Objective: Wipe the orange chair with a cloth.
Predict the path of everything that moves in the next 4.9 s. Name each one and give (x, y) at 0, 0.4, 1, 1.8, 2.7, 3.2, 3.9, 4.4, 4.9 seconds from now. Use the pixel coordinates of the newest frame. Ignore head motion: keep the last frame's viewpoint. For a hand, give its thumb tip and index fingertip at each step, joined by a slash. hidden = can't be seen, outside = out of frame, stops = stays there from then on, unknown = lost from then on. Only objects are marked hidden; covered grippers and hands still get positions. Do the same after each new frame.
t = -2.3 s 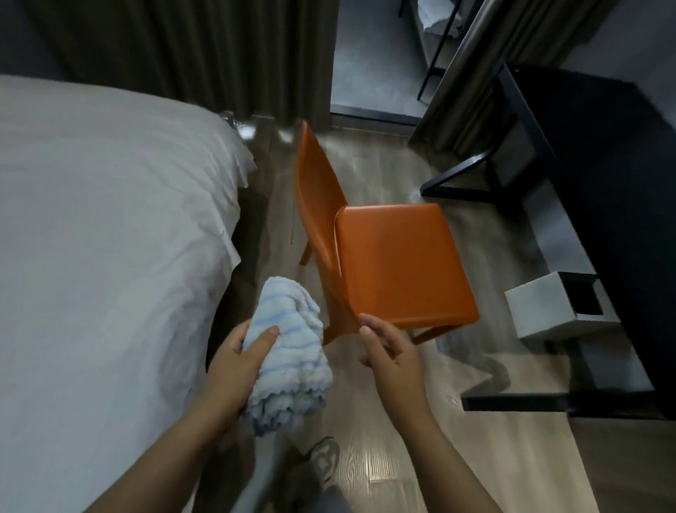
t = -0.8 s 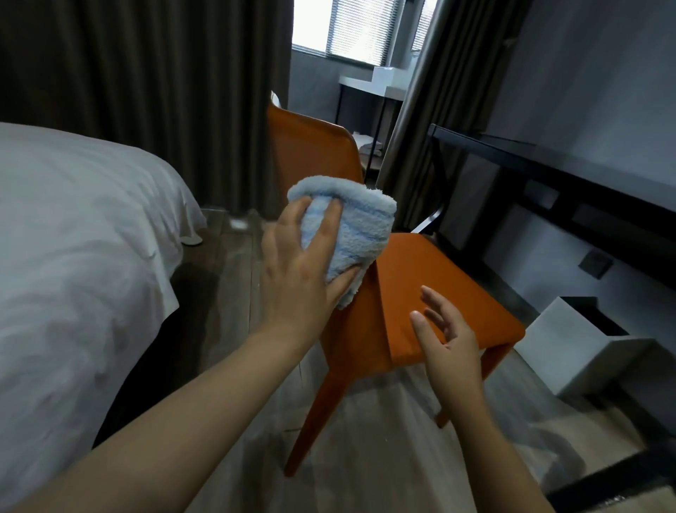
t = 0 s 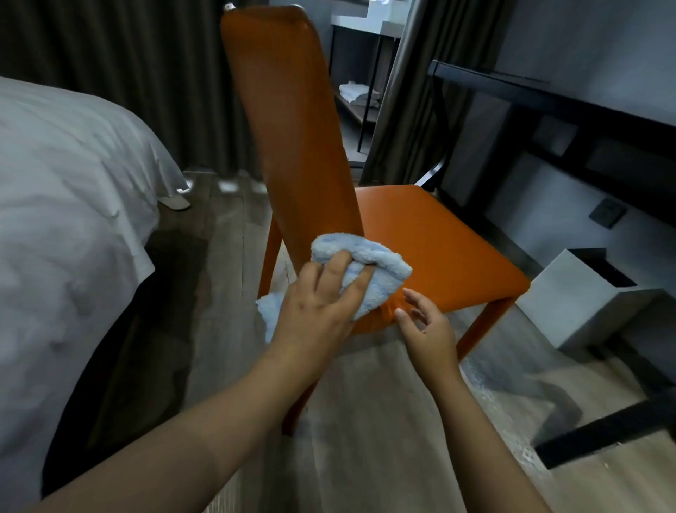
blue and white striped cloth: (343, 280) (346, 321) (323, 362) (231, 146) (301, 225) (312, 317) (230, 174) (261, 108) (268, 178)
left hand: (351, 315)/(358, 265) (340, 372)/(367, 312) (332, 376)/(349, 339) (226, 124)/(169, 63) (303, 200)/(274, 163) (316, 298)/(295, 267) (237, 141)/(198, 98) (269, 77)/(223, 32) (264, 148)/(245, 126)
right hand: (397, 307)/(405, 285) (407, 310)/(414, 289) (405, 312)/(413, 293) (344, 220)/(347, 195) (362, 238)/(356, 203) unknown

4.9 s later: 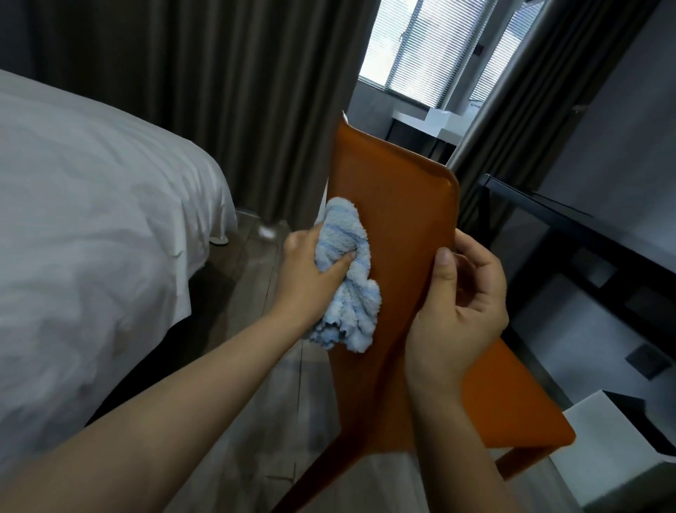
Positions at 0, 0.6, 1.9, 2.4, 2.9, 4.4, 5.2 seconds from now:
blue and white striped cloth: (345, 275) (321, 373) (339, 233) (329, 285) (321, 322) (320, 246) (399, 327)
left hand: (352, 248)/(337, 222) (329, 343)/(325, 333) (345, 181)/(336, 181) (331, 241)/(334, 249) (327, 280)/(328, 294) (322, 201)/(321, 220) (459, 184)/(438, 199)
right hand: (449, 250)/(458, 231) (447, 253)/(457, 234) (414, 152)/(406, 140) (419, 157)/(414, 141) (417, 151)/(412, 140) (413, 153)/(410, 138) (592, 379)/(578, 264)

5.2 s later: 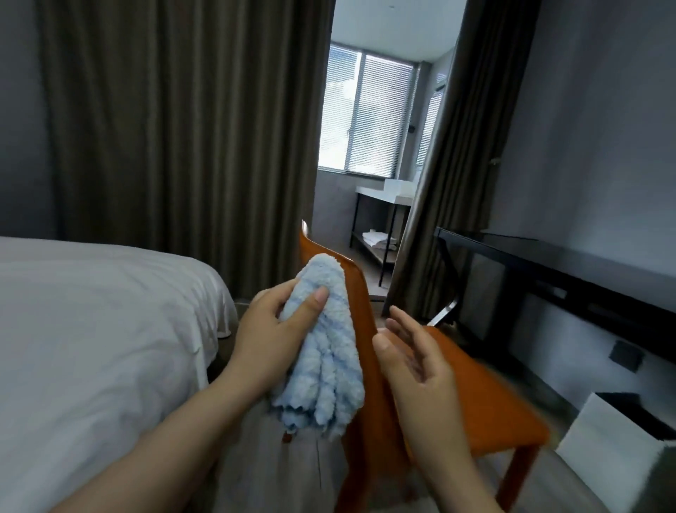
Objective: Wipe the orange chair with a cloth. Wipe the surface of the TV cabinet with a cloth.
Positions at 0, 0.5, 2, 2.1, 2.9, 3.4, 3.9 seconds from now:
blue and white striped cloth: (321, 347) (430, 303) hidden hidden hidden outside outside
left hand: (326, 286)/(330, 289) (393, 262)/(411, 264) unknown
right hand: (377, 345)/(389, 304) (421, 308)/(452, 269) unknown

